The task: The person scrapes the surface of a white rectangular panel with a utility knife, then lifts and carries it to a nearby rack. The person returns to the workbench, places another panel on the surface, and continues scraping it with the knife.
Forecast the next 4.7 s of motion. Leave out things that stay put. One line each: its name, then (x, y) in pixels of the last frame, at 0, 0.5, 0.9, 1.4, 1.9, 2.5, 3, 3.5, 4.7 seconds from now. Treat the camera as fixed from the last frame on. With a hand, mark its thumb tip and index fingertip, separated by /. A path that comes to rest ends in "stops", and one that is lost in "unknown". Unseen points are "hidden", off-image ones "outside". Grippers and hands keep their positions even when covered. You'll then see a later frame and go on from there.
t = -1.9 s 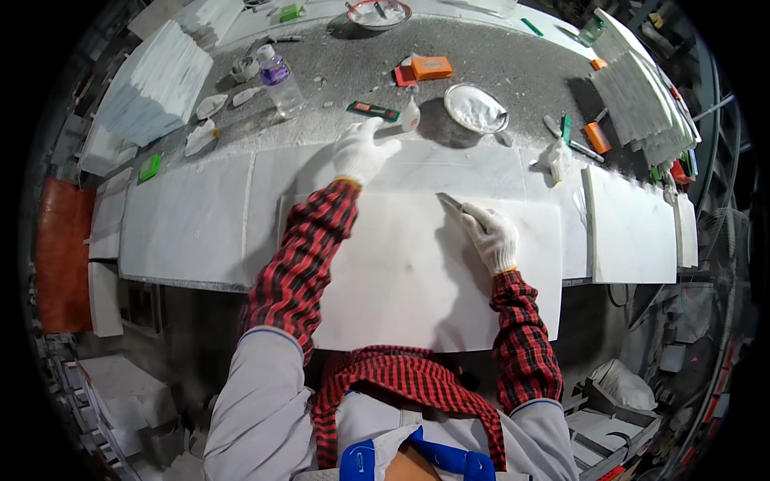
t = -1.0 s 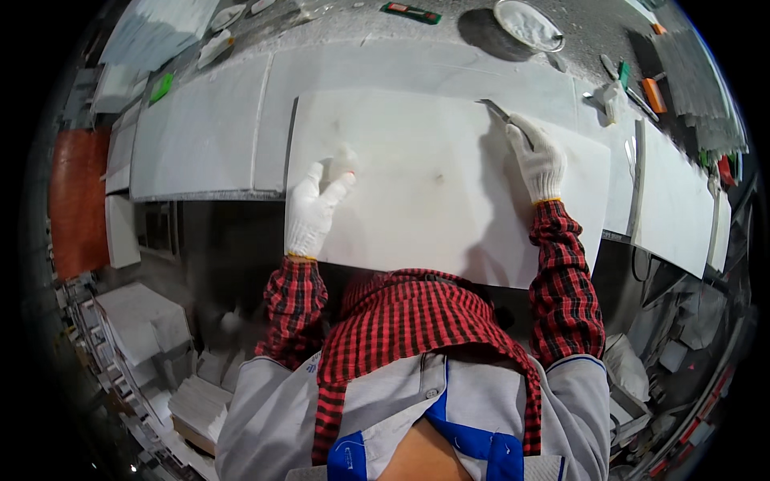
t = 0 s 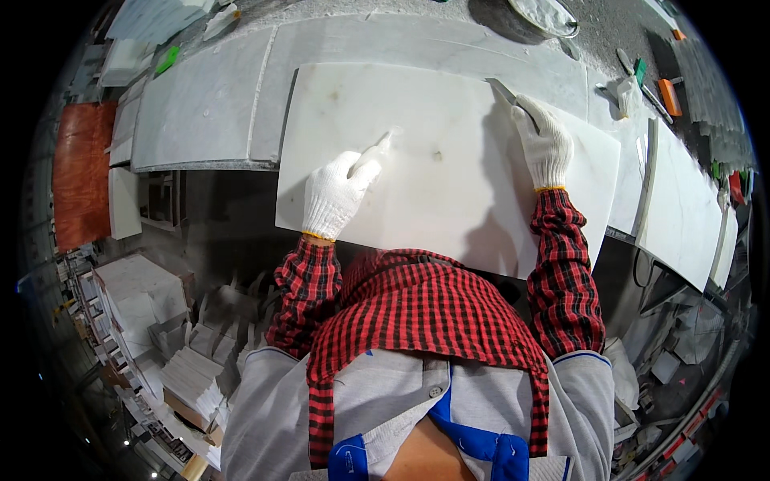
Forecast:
utility knife blade: (504, 93) (504, 93) (505, 92) (506, 93) (511, 100) (508, 100) (509, 96) (559, 55) (465, 107)
small glue bottle: (374, 156) (376, 154) (375, 156) (373, 154) (354, 38) outside stops
left hand: (373, 165)/(363, 176) (373, 161)/(367, 172) (372, 162)/(364, 165) (368, 159)/(365, 168) (359, 49)/(352, 42) (395, 8)/outside (314, 129)/(302, 109) (309, 190)/(289, 170) (316, 186)/(284, 168)
right hand: (517, 112)/(522, 99) (518, 111)/(524, 100) (519, 111)/(524, 100) (519, 111)/(524, 100) (521, 117)/(526, 106) (519, 118)/(525, 106) (519, 114)/(525, 102) (570, 73)/(571, 67) (486, 125)/(487, 112)

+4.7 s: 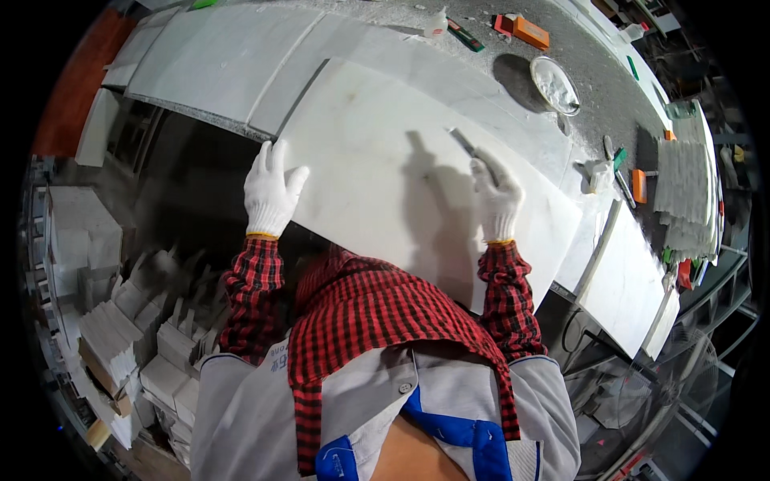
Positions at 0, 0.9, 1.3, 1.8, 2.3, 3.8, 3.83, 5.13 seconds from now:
utility knife blade: (463, 143) (464, 125) (511, 115) (418, 148) (536, 96) (416, 149) (412, 148) (395, 143)
left hand: (303, 169)/(279, 140) (371, 175)/(360, 129) (389, 165)/(382, 116) (390, 165)/(384, 117) (386, 168)/(369, 122) (368, 133)/(367, 93) (362, 124)/(361, 87) (346, 97)/(346, 67)
right hand: (477, 163)/(480, 153) (475, 145)/(479, 136) (519, 136)/(522, 127) (438, 165)/(437, 149) (548, 113)/(549, 106) (427, 170)/(428, 155) (423, 169)/(425, 152) (397, 166)/(405, 143)

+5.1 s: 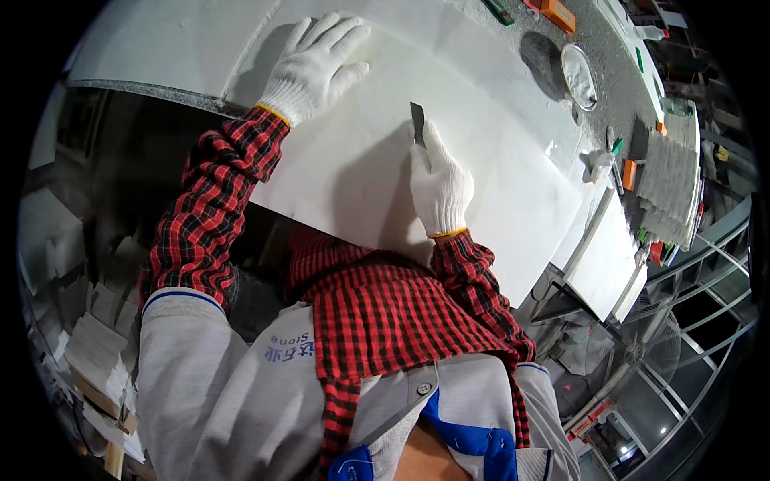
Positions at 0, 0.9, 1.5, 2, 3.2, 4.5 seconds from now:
utility knife blade: (419, 124) (496, 174) (430, 129) (420, 122) (424, 150) (432, 134)
left hand: (361, 63)/(363, 26) (419, 147)/(439, 131) (332, 87)/(344, 43) (340, 89)/(343, 42) (340, 90)/(345, 46) (343, 99)/(351, 52)
right hand: (421, 152)/(430, 124) (490, 198)/(499, 178) (425, 155)/(436, 126) (418, 154)/(431, 123) (416, 179)/(433, 148) (425, 163)/(440, 138)

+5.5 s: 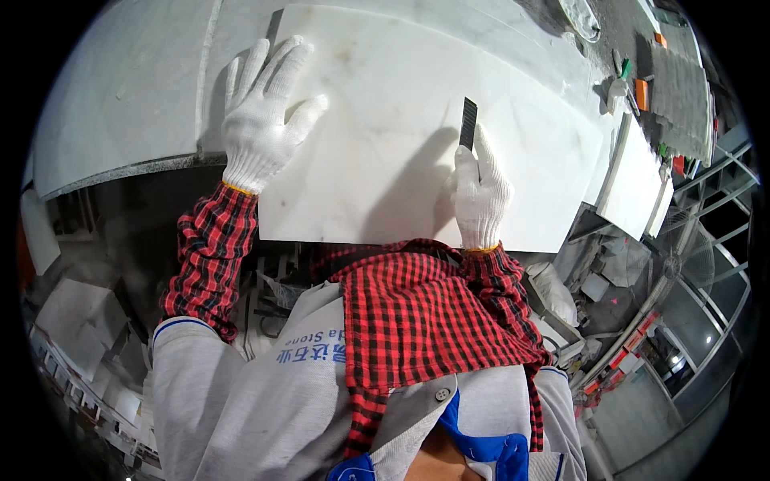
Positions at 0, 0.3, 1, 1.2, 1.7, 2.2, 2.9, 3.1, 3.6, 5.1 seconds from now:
utility knife blade: (468, 124) (447, 117) (428, 104) (414, 110) (487, 140) (484, 154) (477, 144) (477, 144) (452, 133) (438, 122)
left hand: (318, 97)/(306, 45) (319, 98)/(307, 45) (315, 96)/(302, 44) (315, 93)/(301, 40) (310, 99)/(283, 51) (339, 119)/(312, 71) (215, 109)/(181, 90) (185, 109)/(162, 103) (331, 83)/(299, 30) (367, 52)/(385, 32)
right hand: (458, 151)/(472, 125) (442, 151)/(453, 124) (431, 130)/(439, 100) (414, 138)/(426, 105) (474, 147)/(478, 117) (467, 159)/(467, 133) (464, 150)/(464, 125) (464, 149)/(464, 124) (462, 129)/(451, 115) (444, 108)/(429, 108)

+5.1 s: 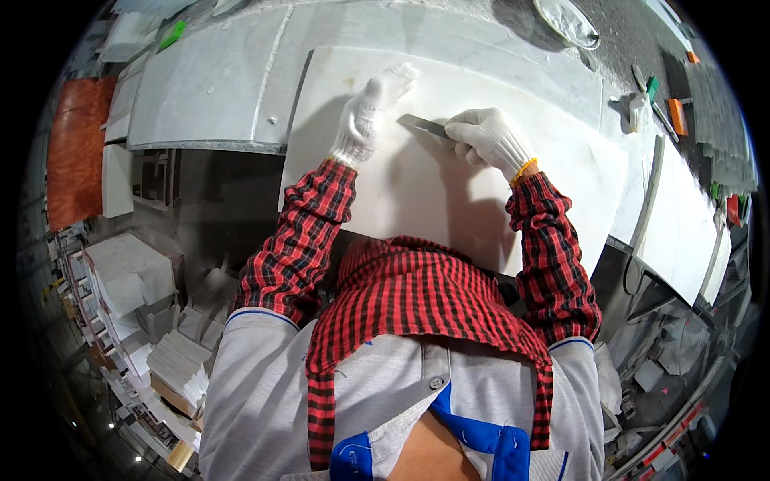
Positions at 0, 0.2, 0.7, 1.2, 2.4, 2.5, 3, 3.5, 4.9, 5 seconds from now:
utility knife blade: (425, 126) (421, 124) (417, 121) (552, 41) (581, 43) stops
left hand: (374, 79)/(401, 68) (364, 73)/(390, 63) (349, 76)/(382, 62) (391, 148)/(386, 118) (276, 190)/(272, 181) (280, 179)/(281, 174) (291, 157)/(304, 181) (294, 159)/(316, 171) (283, 158)/(300, 169) (286, 161)/(303, 175)
right hand: (454, 128)/(447, 133) (448, 125)/(446, 129) (442, 120)/(440, 124) (574, 56)/(569, 59) (604, 55)/(604, 55) (600, 54)/(601, 57) (520, 115)/(544, 87) (351, 258)/(337, 235) (612, 242)/(597, 239) (613, 239)/(599, 237)

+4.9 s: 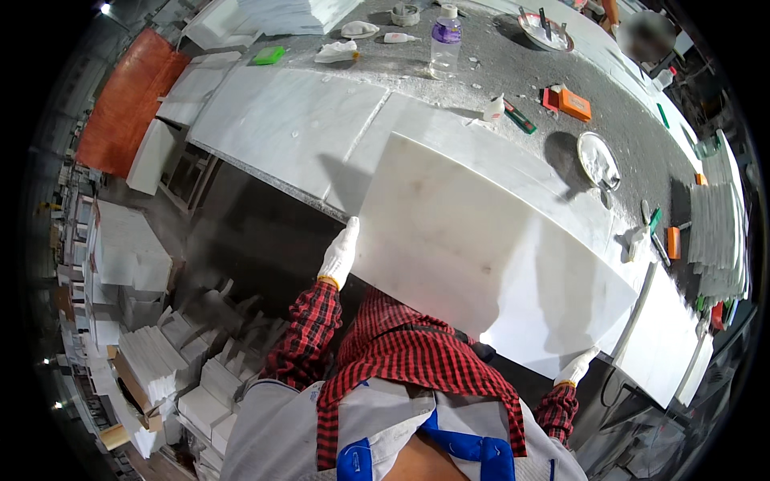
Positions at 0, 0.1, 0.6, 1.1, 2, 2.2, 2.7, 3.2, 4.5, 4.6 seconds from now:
white marble panel: (481, 259) (484, 256) (480, 251) (431, 227) (292, 160) (272, 159) (201, 186) (144, 224) (143, 186) (142, 185)
left hand: (352, 218)/(356, 232) (351, 221)/(357, 237) (336, 217)/(343, 240) (253, 203)/(259, 213) (148, 167)/(153, 178) (140, 166)/(143, 171) (129, 201)/(139, 198) (99, 225)/(104, 222) (112, 238)/(115, 236) (112, 238)/(116, 236)
right hand: (596, 349)/(583, 347) (597, 347)/(585, 346) (589, 349)/(583, 340) (512, 284)/(509, 275) (320, 184)/(322, 185) (311, 197)/(313, 197) (243, 192)/(248, 189) (179, 178)/(182, 177) (149, 123)/(147, 124) (147, 123)/(146, 124)

